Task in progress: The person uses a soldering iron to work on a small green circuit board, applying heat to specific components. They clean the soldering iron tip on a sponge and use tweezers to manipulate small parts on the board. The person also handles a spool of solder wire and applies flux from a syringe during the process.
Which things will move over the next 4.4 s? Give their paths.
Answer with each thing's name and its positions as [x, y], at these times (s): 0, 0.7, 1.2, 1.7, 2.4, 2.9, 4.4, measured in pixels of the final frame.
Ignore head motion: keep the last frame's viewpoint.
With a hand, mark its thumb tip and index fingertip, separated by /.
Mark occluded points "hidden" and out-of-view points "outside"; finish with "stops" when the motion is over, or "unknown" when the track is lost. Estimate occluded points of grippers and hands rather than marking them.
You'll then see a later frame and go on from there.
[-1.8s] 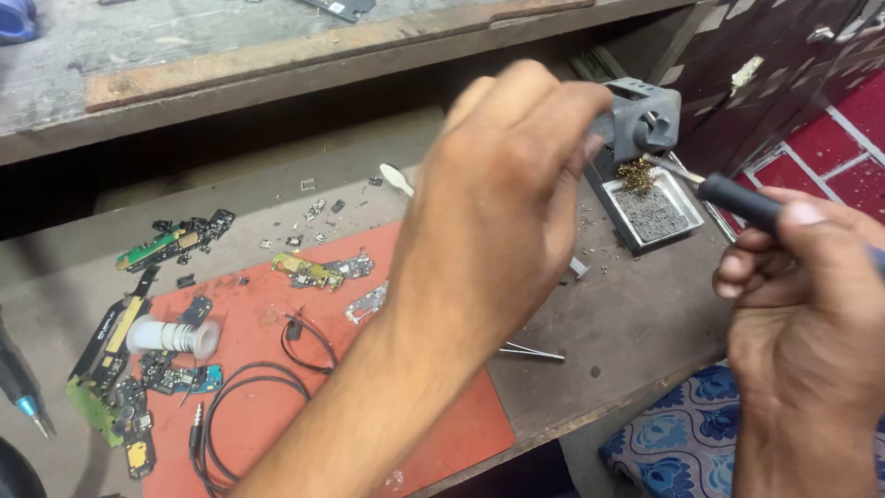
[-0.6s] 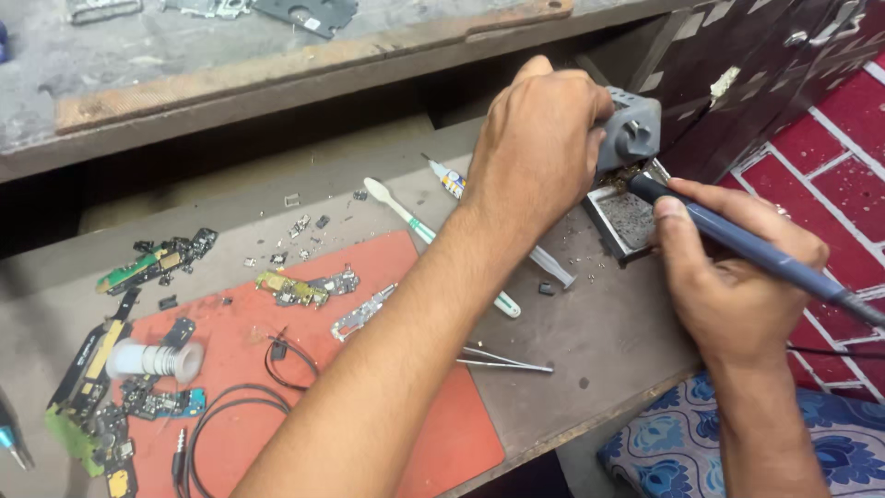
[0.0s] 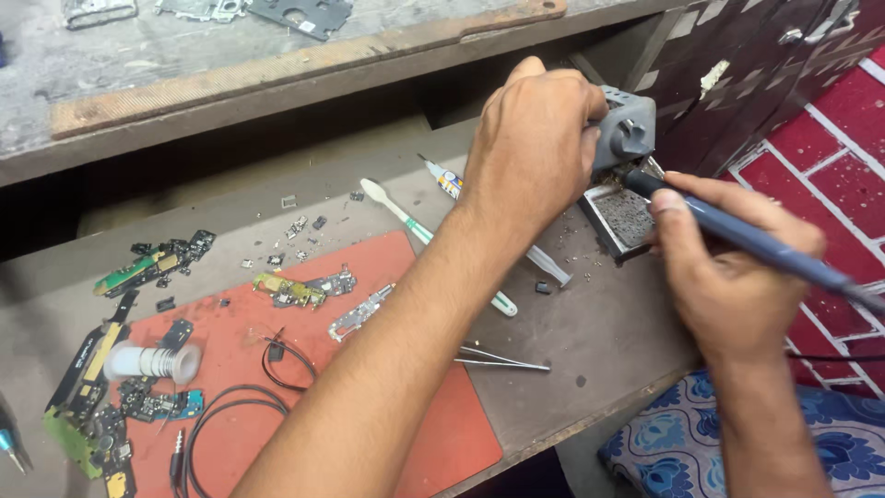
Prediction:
blue soldering iron: [730, 231] [727, 231] [733, 220] [722, 232] [714, 234] [774, 244] [462, 326]
small yellow-green circuit board: [288, 289] [288, 289] [288, 289] [288, 289] [288, 289] [288, 289] [256, 308]
left hand: [587, 131]/[600, 109] [588, 133]/[600, 105] [588, 134]/[597, 111] [590, 136]/[598, 114] [594, 131]/[603, 109] [565, 121]/[582, 94] [224, 322]/[217, 311]
right hand: [669, 192]/[672, 173] [666, 194]/[670, 179] [670, 188]/[668, 172] [665, 194]/[672, 179] [657, 195]/[668, 182] [806, 246]/[754, 246] [411, 318]/[398, 296]

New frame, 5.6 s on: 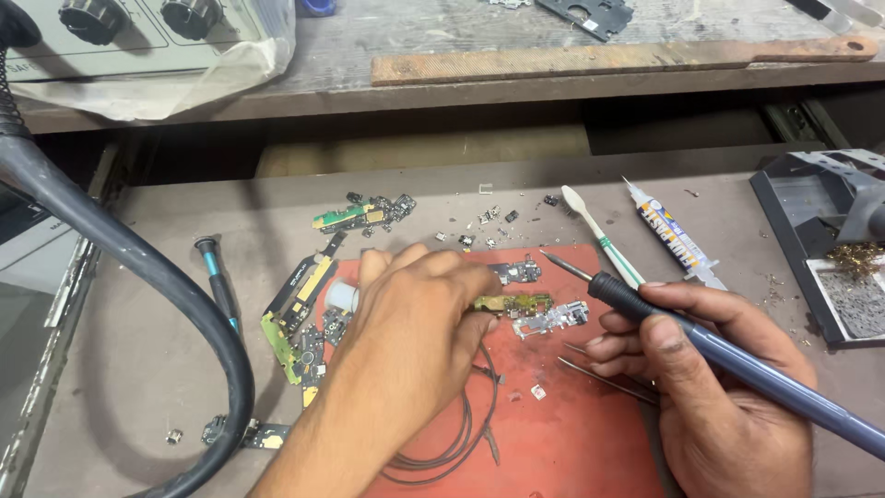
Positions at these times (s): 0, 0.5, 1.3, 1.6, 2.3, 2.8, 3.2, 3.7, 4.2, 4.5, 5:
blue soldering iron: [712, 349] [714, 332] [745, 355] [698, 359] [667, 345] [672, 345] [702, 325] [691, 337] [690, 375] [653, 399] [638, 420]
black audio cable: [463, 415] [463, 415] [458, 331] [477, 367] [462, 385] [462, 372] [445, 385] hidden hidden hidden hidden
left hand: [490, 321]/[492, 301] [433, 294]/[460, 260] [475, 336]/[445, 347] [458, 337]/[447, 329] [520, 376]/[508, 350] [521, 356]/[523, 364] [498, 350]/[507, 357] [478, 331]/[480, 323] [482, 333]/[478, 326] [484, 344]/[482, 330] [483, 348]/[489, 327]
right hand: [659, 325]/[646, 291] [670, 312]/[650, 277] [689, 335]/[683, 291] [622, 331]/[632, 285] [555, 345]/[567, 299] [554, 339]/[568, 286] [594, 316]/[609, 267] [620, 303]/[615, 242] [630, 348]/[637, 300] [593, 380]/[604, 343] [578, 399]/[588, 368]

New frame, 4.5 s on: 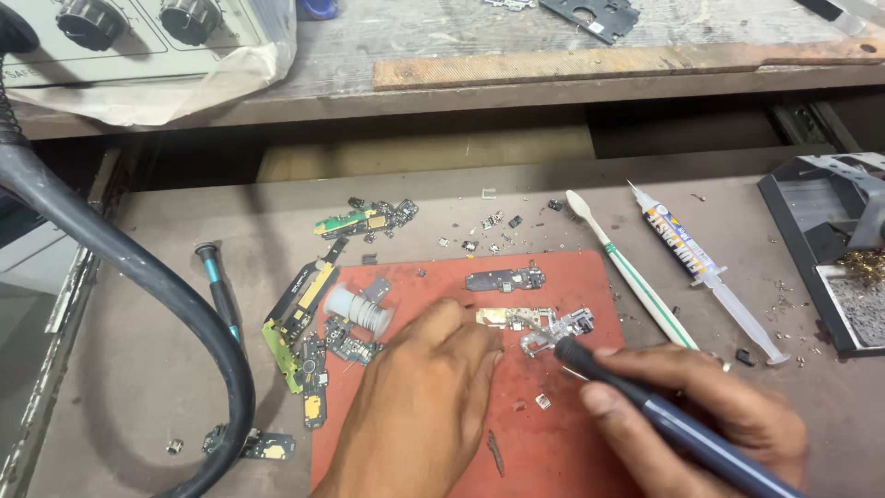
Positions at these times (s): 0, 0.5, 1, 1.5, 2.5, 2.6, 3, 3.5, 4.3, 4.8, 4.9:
blue soldering iron: [664, 415] [648, 436] [637, 440] [636, 438] [634, 435] [634, 438] [635, 438] [650, 404] [646, 390] stops
black audio cable: hidden hidden hidden hidden hidden hidden hidden hidden [516, 382] [386, 381] [384, 384]
left hand: [489, 356]/[487, 341] [489, 360]/[495, 338] [488, 359]/[489, 347] [493, 357]/[496, 341] [488, 359]/[491, 344] [488, 358]/[491, 346] [488, 359]/[494, 341] [488, 357]/[490, 356] [543, 401]/[535, 356] [551, 389]/[550, 356] [542, 384]/[548, 359]
right hand: [601, 393]/[613, 356] [585, 413]/[596, 381] [582, 416]/[591, 382] [583, 415]/[593, 383] [582, 407]/[595, 378] [578, 412]/[592, 383] [580, 412]/[591, 383] [585, 385]/[600, 337] [571, 374]/[574, 348] [572, 372]/[580, 334] [572, 370]/[580, 332]

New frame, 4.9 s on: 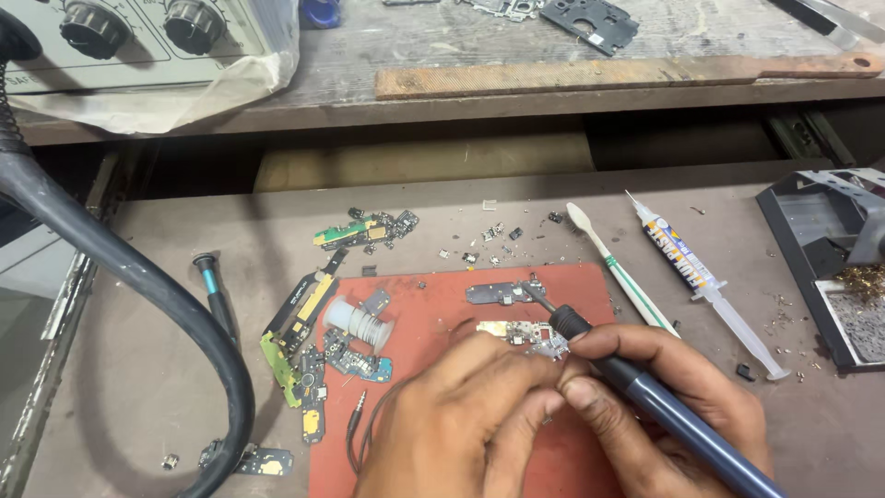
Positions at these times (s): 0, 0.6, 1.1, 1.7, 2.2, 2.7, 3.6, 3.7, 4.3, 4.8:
blue soldering iron: [653, 401] [651, 398] [656, 397] [652, 397] [672, 409] [693, 445] [632, 440] [632, 440] [629, 441] [620, 443]
black audio cable: [387, 398] [497, 399] [500, 392] [480, 419] [469, 449] [470, 435] [470, 451] [470, 453] [466, 463] [466, 466]
left hand: [548, 400]/[553, 375] [533, 405]/[532, 388] [562, 413]/[559, 380] [526, 397]/[535, 376] [486, 348]/[494, 330] [475, 346]/[489, 326] [483, 350]/[485, 336] stops
right hand: [577, 385]/[584, 346] [574, 387]/[583, 343] [578, 384]/[591, 339] [572, 380]/[585, 336] [611, 381]/[618, 330] [650, 420]/[686, 406] [575, 408]/[593, 386] [576, 407]/[591, 388] [572, 407]/[589, 388] [569, 414]/[584, 386]

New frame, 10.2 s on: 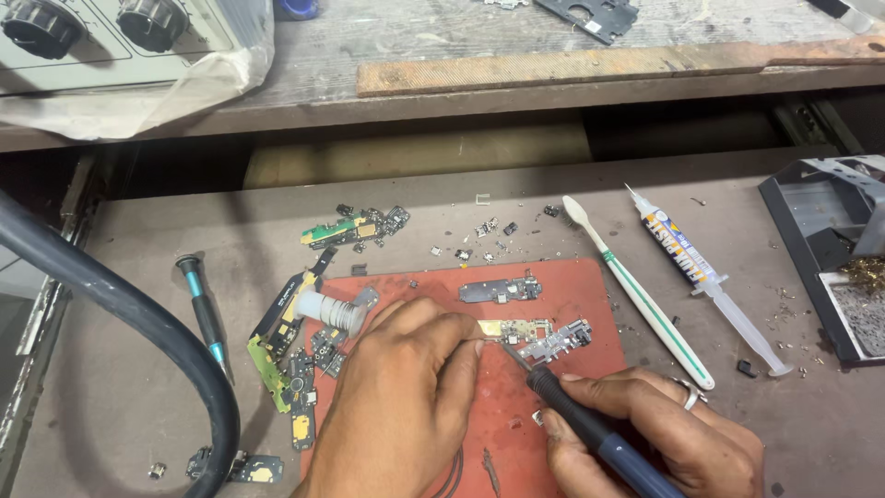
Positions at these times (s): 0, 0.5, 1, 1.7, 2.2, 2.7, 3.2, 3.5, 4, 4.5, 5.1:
blue soldering iron: [608, 444] [609, 443] [605, 443] [618, 442] [618, 441] [616, 440] [617, 441] [620, 440] [627, 435] [633, 433] [656, 409]
right hand: [559, 414]/[573, 384] [561, 416]/[570, 389] [557, 419]/[569, 389] [563, 409]/[581, 383] [563, 412]/[581, 382] [563, 409]/[581, 383] [563, 407]/[581, 381] [564, 409]/[582, 379] [569, 401]/[586, 378] [574, 394]/[591, 371] [592, 382]/[611, 343]

